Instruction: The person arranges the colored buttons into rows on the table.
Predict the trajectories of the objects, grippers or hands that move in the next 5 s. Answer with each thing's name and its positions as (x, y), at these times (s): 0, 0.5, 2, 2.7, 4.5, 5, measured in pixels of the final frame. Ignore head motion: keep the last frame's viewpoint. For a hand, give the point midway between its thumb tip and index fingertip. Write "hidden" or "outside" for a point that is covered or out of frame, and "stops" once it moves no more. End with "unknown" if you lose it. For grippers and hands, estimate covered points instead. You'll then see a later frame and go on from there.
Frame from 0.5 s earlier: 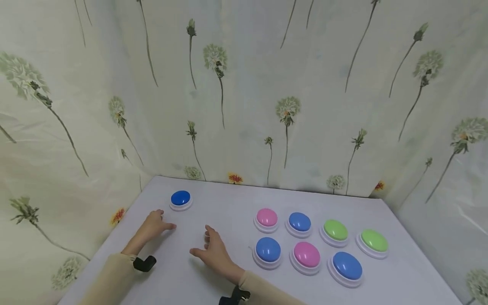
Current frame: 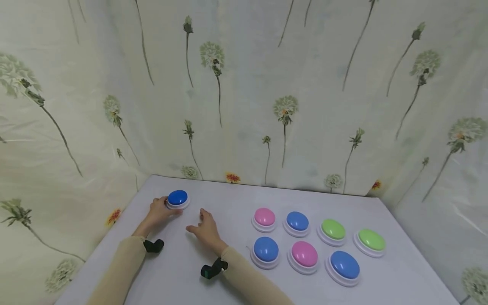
dark blue push button with white base: (178, 199) (179, 200) (192, 229) (228, 262) outside (380, 302)
left hand: (187, 202) (190, 200) (200, 226) (237, 260) outside unknown
right hand: (205, 216) (204, 215) (206, 228) (243, 259) unknown

